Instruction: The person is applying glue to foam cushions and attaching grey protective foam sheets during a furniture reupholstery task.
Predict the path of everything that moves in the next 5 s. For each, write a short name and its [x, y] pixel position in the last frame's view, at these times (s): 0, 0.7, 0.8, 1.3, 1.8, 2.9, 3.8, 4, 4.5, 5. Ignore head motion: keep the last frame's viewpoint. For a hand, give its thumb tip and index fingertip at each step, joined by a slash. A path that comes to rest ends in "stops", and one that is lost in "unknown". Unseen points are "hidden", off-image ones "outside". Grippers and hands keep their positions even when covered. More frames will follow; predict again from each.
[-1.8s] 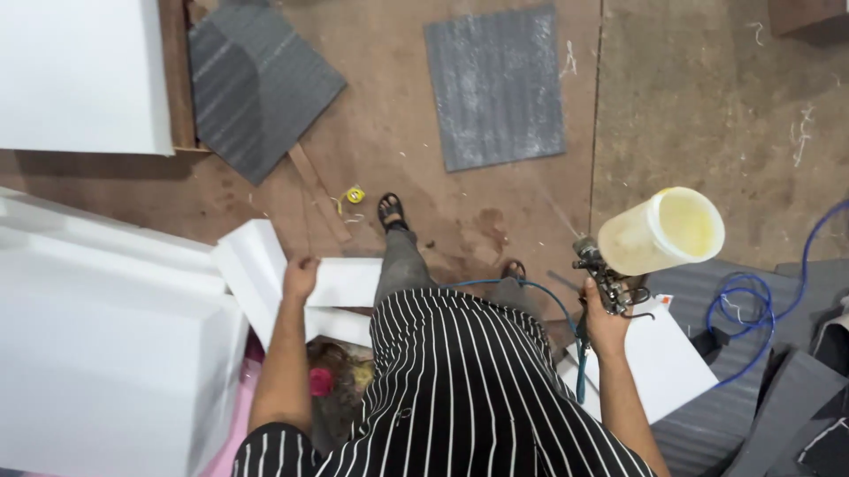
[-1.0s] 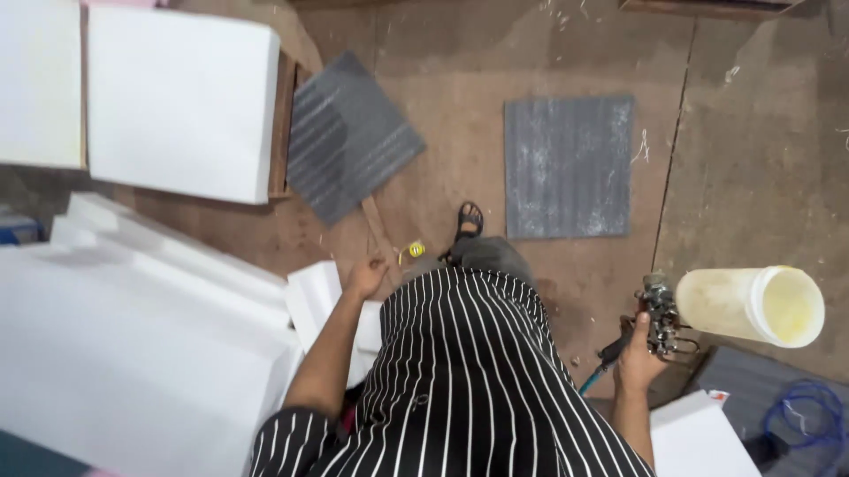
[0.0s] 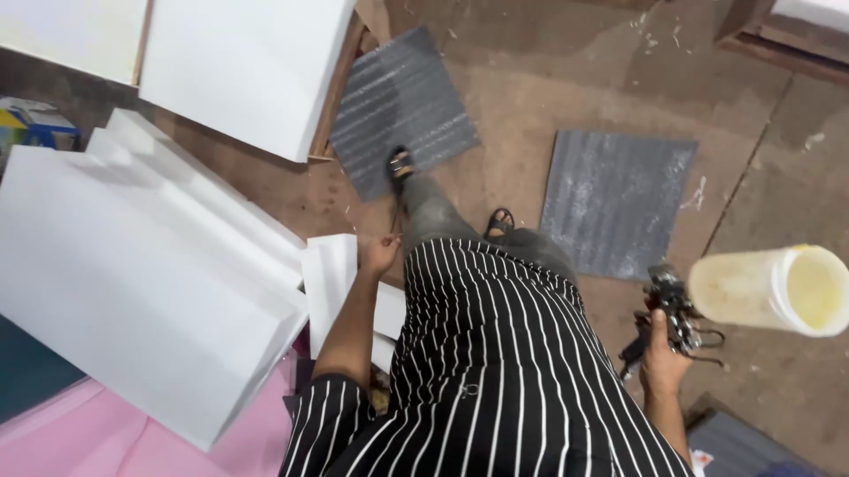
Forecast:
glue spray gun with plastic cup: [732, 297] [621, 314] [587, 312] [515, 265] [504, 229] [454, 294] [420, 241] [407, 266] [417, 328] [494, 445]
left hand: [398, 238]/[395, 237] [296, 234]/[292, 231] [275, 216]/[276, 218] [315, 200]/[314, 198] [294, 223]/[292, 220] [259, 235]/[257, 230] [259, 243]/[258, 240] [259, 251]/[260, 250] [266, 240]/[266, 237] [279, 228]/[278, 223]
right hand: [657, 311]/[670, 299] [562, 313]/[573, 310] [528, 314]/[535, 312] [466, 284]/[474, 284] [456, 265]/[466, 267] [401, 314]/[422, 316] [371, 273]/[385, 273] [365, 301]/[380, 303] [372, 353]/[385, 354] [434, 426]/[446, 430]

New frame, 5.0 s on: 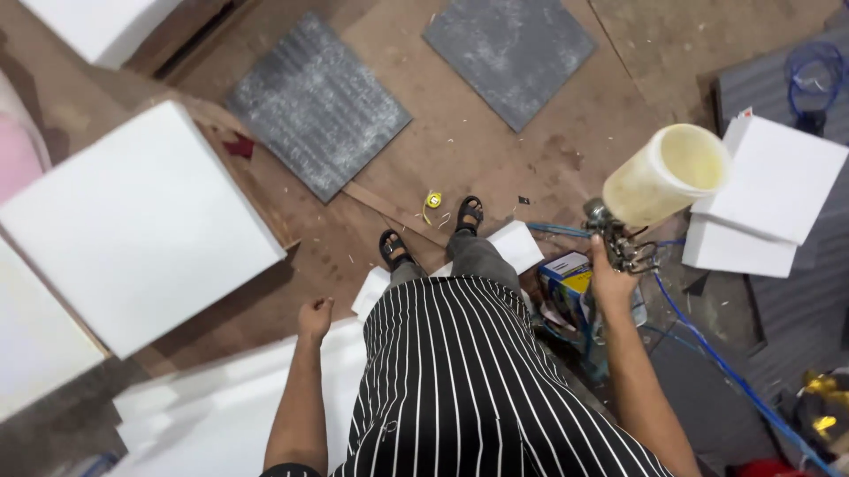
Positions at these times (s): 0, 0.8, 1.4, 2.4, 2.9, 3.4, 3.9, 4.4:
glue spray gun with plastic cup: [647, 192] [666, 151] [669, 149] outside hidden hidden hidden hidden
grey square foam sheet: [509, 48] [509, 48] [509, 48] [509, 48] [509, 48] [509, 48] [502, 96] outside
left hand: [329, 297]/[324, 298] [408, 185]/[398, 183] unknown
right hand: [596, 238]/[607, 235] [626, 193]/[624, 197] [642, 182]/[658, 171] [831, 238]/outside [557, 235]/[556, 236] [543, 144]/[546, 143] [520, 144]/[523, 150] [610, 3]/[605, 8]

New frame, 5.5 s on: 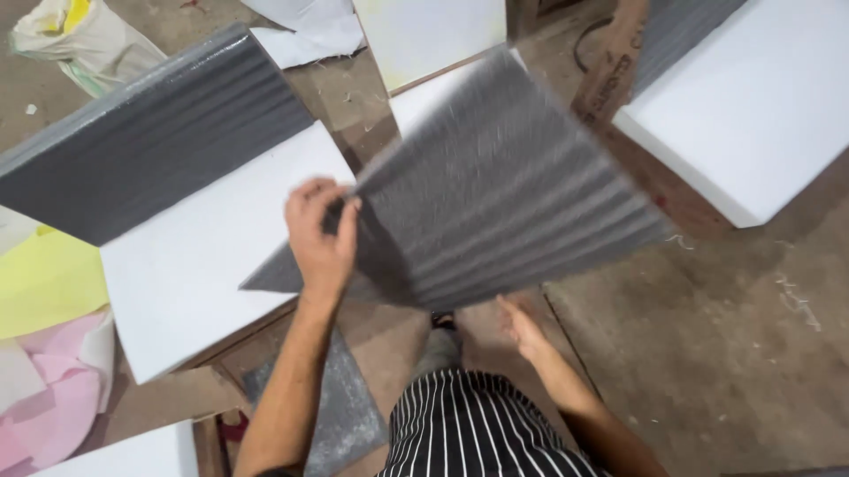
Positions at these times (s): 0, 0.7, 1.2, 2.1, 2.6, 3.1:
grey square foam sheet: [478, 199] outside outside outside outside outside
left hand: [355, 201]/[343, 190] outside outside outside outside outside
right hand: [501, 297]/[502, 292] [504, 81]/[508, 86] [512, 24]/[519, 27] outside unknown

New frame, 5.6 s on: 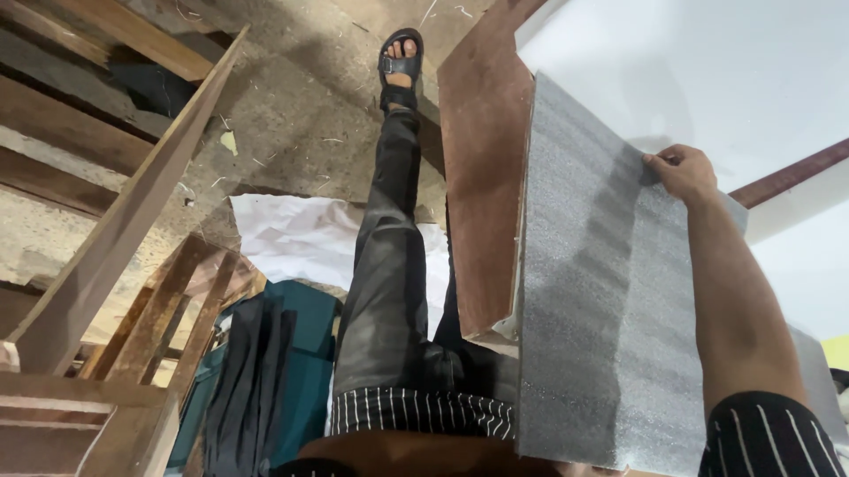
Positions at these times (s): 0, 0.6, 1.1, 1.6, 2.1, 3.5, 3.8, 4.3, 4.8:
grey square foam sheet: [617, 285] [618, 290] [605, 283] [613, 289] [617, 293] [611, 325] [607, 317] stops
right hand: [645, 159]/[659, 161] [638, 162]/[655, 163] [561, 110]/[568, 76] [556, 107]/[558, 74] [543, 132]/[552, 90] [545, 208]/[551, 166] [539, 211]/[550, 170] [532, 277]/[544, 224] [531, 307]/[536, 257]

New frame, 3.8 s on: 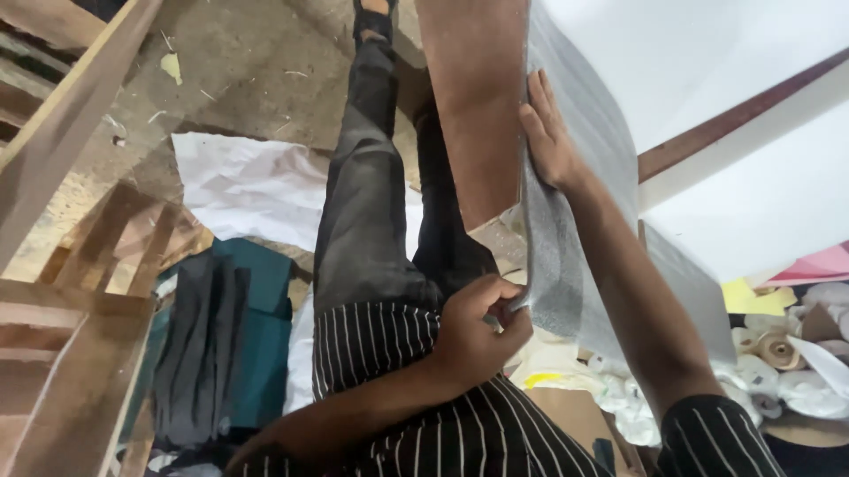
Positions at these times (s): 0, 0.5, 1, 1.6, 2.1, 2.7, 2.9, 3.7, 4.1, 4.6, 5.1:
grey square foam sheet: [588, 199] [585, 198] [583, 198] [597, 207] [615, 205] [616, 220] [598, 220] [544, 231] [528, 230] [549, 228] [532, 243]
left hand: [525, 318]/[520, 304] [480, 305]/[475, 299] [459, 269]/[460, 262] [432, 257]/[437, 234] [538, 66]/[545, 51] [565, 289]/[567, 238] [577, 258]/[570, 214] [575, 147]/[587, 120] [563, 101]/[559, 95] [562, 105]/[554, 99] [526, 67]/[514, 53]
right hand: [526, 118]/[535, 84] [524, 169]/[534, 124] [529, 183]/[533, 142] [487, 221]/[536, 188] [537, 156]/[537, 113] [576, 288]/[579, 234] [580, 263]/[576, 213] [587, 158]/[590, 129] [576, 155]/[583, 126] [580, 131]/[581, 116] [558, 119]/[553, 104]

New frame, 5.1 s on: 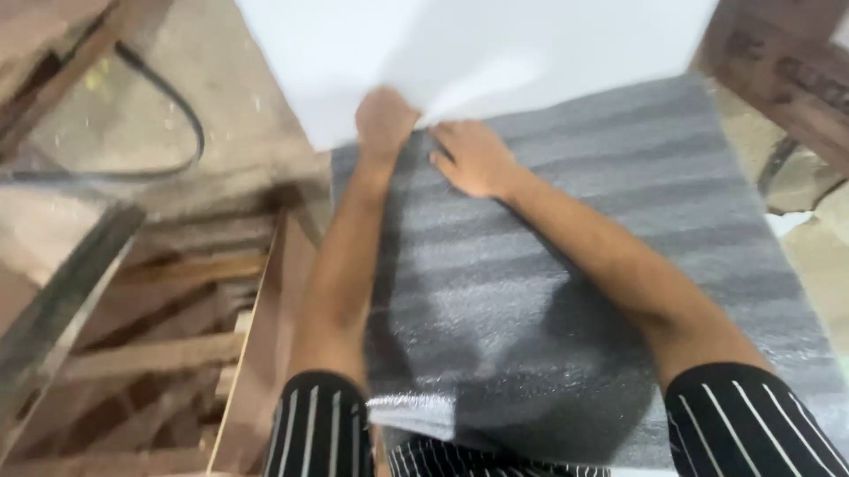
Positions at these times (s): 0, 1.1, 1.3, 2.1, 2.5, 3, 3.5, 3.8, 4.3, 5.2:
grey square foam sheet: [570, 265] [555, 282] [558, 280] [566, 278] [575, 321] [576, 326] [570, 335] [538, 303] [546, 281] [502, 328]
left hand: [421, 118]/[403, 121] [608, 82]/[588, 78] [633, 108]/[625, 100] [561, 301]/[533, 238] [560, 336]/[553, 297] [393, 366]/[366, 339] [550, 337]/[530, 310] [690, 205]/[665, 158] [650, 108]/[630, 78] [424, 313]/[400, 301]
right hand: [440, 163]/[443, 142] [681, 106]/[661, 90] [675, 102]/[655, 87] [588, 329]/[570, 248] [609, 361]/[626, 293] [397, 412]/[401, 372] [724, 318]/[749, 298] [743, 340]/[796, 306] [772, 370]/[752, 307] [664, 352]/[676, 316]

